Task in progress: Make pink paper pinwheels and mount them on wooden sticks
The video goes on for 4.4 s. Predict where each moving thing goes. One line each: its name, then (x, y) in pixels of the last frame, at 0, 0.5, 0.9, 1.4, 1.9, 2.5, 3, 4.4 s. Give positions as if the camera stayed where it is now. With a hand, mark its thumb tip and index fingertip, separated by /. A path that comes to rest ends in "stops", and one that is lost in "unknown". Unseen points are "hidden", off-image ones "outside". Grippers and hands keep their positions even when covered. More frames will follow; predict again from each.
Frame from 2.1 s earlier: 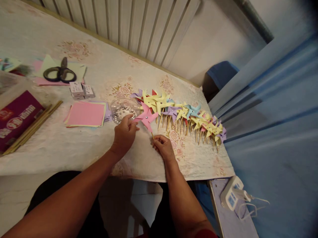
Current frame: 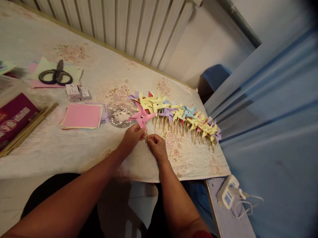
pink paper pinwheel on a wooden stick: (142, 117) (141, 118) (140, 118) (146, 117) (155, 123) (150, 125) (148, 124) (192, 123)
left hand: (146, 129)/(144, 132) (148, 129)/(145, 132) (147, 130)/(145, 132) (151, 138)/(147, 135) (153, 141)/(149, 139) (156, 143)/(153, 142) (156, 141)/(152, 142) (153, 143)/(151, 143)
right hand: (147, 140)/(147, 139) (147, 140)/(147, 140) (148, 139)/(147, 141) (150, 139)/(149, 141) (157, 144)/(156, 146) (154, 144)/(153, 145) (153, 145)/(152, 145) (176, 139)/(174, 139)

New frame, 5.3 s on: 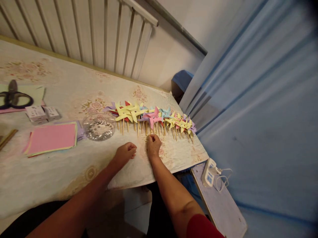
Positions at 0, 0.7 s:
pink paper pinwheel on a wooden stick: (154, 118) (166, 118)
right hand: (151, 137)/(149, 138) (160, 136)/(159, 135)

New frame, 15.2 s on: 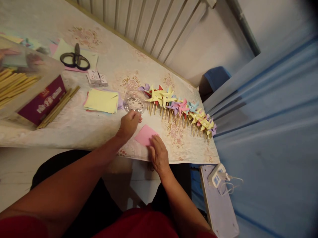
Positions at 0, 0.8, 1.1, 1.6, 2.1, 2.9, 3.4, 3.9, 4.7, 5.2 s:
right hand: (151, 147)/(150, 138) (139, 150)/(142, 137) (138, 150)/(142, 135) (138, 148)/(144, 135) (139, 149)/(145, 136) (148, 156)/(152, 144) (146, 150)/(149, 137) (150, 149)/(155, 136) (150, 149)/(155, 136) (152, 148)/(158, 134)

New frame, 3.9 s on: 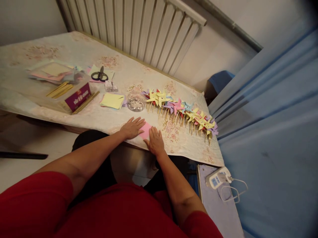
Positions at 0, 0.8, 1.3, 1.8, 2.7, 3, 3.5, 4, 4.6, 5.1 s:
left hand: (143, 131)/(146, 123) (144, 136)/(147, 127) (140, 136)/(142, 127) (139, 136)/(142, 128) (131, 135)/(133, 126) (134, 131)/(136, 123) (145, 133)/(147, 125) stops
right hand: (144, 139)/(149, 129) (144, 139)/(150, 129) (146, 137)/(152, 128) (137, 142)/(141, 129) (146, 144)/(150, 134) (146, 145)/(151, 134) (145, 145)/(152, 134) (140, 140)/(145, 128) (145, 139)/(151, 129) (144, 142)/(148, 130)

